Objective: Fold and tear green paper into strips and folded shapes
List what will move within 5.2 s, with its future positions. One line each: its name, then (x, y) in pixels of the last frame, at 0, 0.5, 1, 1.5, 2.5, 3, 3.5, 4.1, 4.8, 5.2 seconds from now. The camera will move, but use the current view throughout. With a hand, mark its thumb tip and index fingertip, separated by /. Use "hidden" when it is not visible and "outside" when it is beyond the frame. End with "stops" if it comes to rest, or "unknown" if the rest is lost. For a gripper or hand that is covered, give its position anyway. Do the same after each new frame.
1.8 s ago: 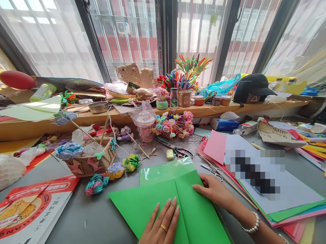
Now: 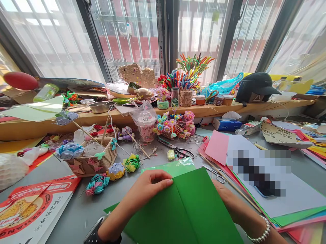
folded green paper sheet: (174, 209) (173, 208) (173, 212) (179, 219) (171, 214) (170, 218) (178, 215) (190, 211) (183, 210) (178, 215)
left hand: (174, 182)/(173, 185) (169, 162)/(174, 172) (173, 173)/(170, 175) (167, 185)/(168, 185) (181, 190)/(172, 198) (186, 179)/(183, 183) (166, 205)/(160, 210) (147, 194)/(147, 200) (163, 198)/(156, 202) (161, 199)/(153, 204)
right hand: (204, 176)/(191, 183) (179, 197)/(187, 199) (182, 193)/(196, 199) (191, 198)/(195, 200) (186, 178)/(200, 186) (185, 177)/(199, 187) (196, 169)/(210, 178) (212, 166)/(209, 170) (210, 174)/(210, 160) (195, 233)/(172, 186)

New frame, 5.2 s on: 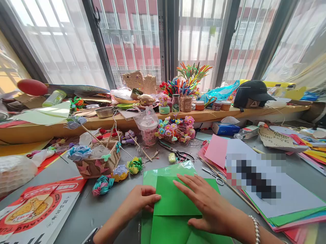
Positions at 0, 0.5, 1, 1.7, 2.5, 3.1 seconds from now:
folded green paper sheet: (179, 211) (177, 212) (170, 214) (172, 205) (171, 188) (178, 187)
left hand: (164, 196)/(156, 202) (154, 173)/(157, 193) (160, 198)/(154, 196) (172, 187)/(171, 189) (174, 165)/(174, 172) (179, 174)/(180, 178)

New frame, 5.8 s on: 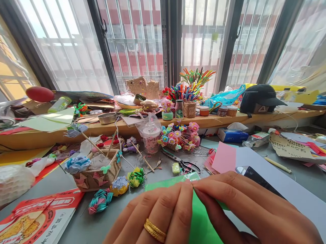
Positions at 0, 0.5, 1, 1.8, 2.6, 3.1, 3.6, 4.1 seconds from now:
folded green paper sheet: hidden hidden (189, 236) (191, 221) (191, 223) (191, 224) (189, 222) (187, 216)

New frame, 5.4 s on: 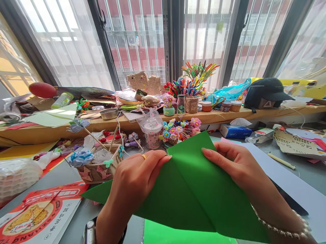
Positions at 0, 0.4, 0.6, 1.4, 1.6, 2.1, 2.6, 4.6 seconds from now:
folded green paper sheet: (183, 190) (184, 190) (184, 190) (183, 189) (182, 188) (177, 186) (176, 183) (162, 161)
left hand: (167, 160)/(164, 158) (167, 160)/(165, 158) (166, 160)/(165, 158) (166, 161)/(165, 158) (167, 159)/(166, 157) (163, 157)/(161, 156) (159, 156)/(158, 153) (170, 179)/(170, 167)
right hand: (203, 151)/(203, 159) (203, 151)/(205, 161) (203, 151)/(205, 161) (202, 151)/(202, 159) (201, 151)/(203, 160) (200, 152)/(202, 160) (202, 151)/(206, 160) (209, 141)/(204, 145)

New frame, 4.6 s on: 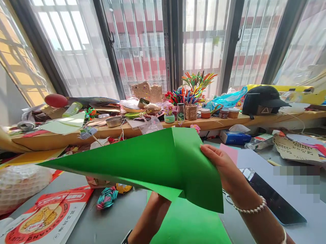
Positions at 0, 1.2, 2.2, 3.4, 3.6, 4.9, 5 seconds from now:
folded green paper sheet: (160, 164) (167, 153) (165, 155) (161, 157) (161, 157) (155, 155) (155, 155)
left hand: (167, 181)/(168, 170) (169, 162)/(163, 153) (169, 161)/(161, 153) (167, 161)/(162, 155) (167, 161)/(163, 156) (162, 159)/(157, 155) (162, 158)/(157, 155)
right hand: (200, 147)/(197, 150) (194, 148)/(190, 150) (194, 148)/(192, 149) (190, 152)/(187, 151) (190, 151)/(187, 151) (184, 155)/(181, 155) (184, 156)/(182, 155)

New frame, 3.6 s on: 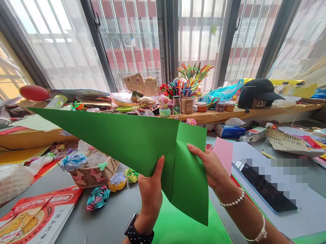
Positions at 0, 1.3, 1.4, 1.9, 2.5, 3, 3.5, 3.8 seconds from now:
folded green paper sheet: (155, 154) (149, 152) (148, 152) (146, 152) (153, 152) (159, 149) (146, 144) (147, 144)
left hand: (162, 158)/(157, 153) (157, 156)/(151, 152) (156, 156)/(151, 152) (154, 156)/(146, 150) (159, 155)/(150, 147) (166, 161)/(158, 150) (163, 158)/(152, 149) (162, 159)/(155, 152)
right hand: (187, 147)/(184, 146) (182, 151)/(178, 151) (181, 153)/(179, 152) (179, 153)/(177, 153) (180, 154)/(178, 153) (183, 151)/(180, 150) (179, 154)/(176, 154) (177, 155)/(174, 156)

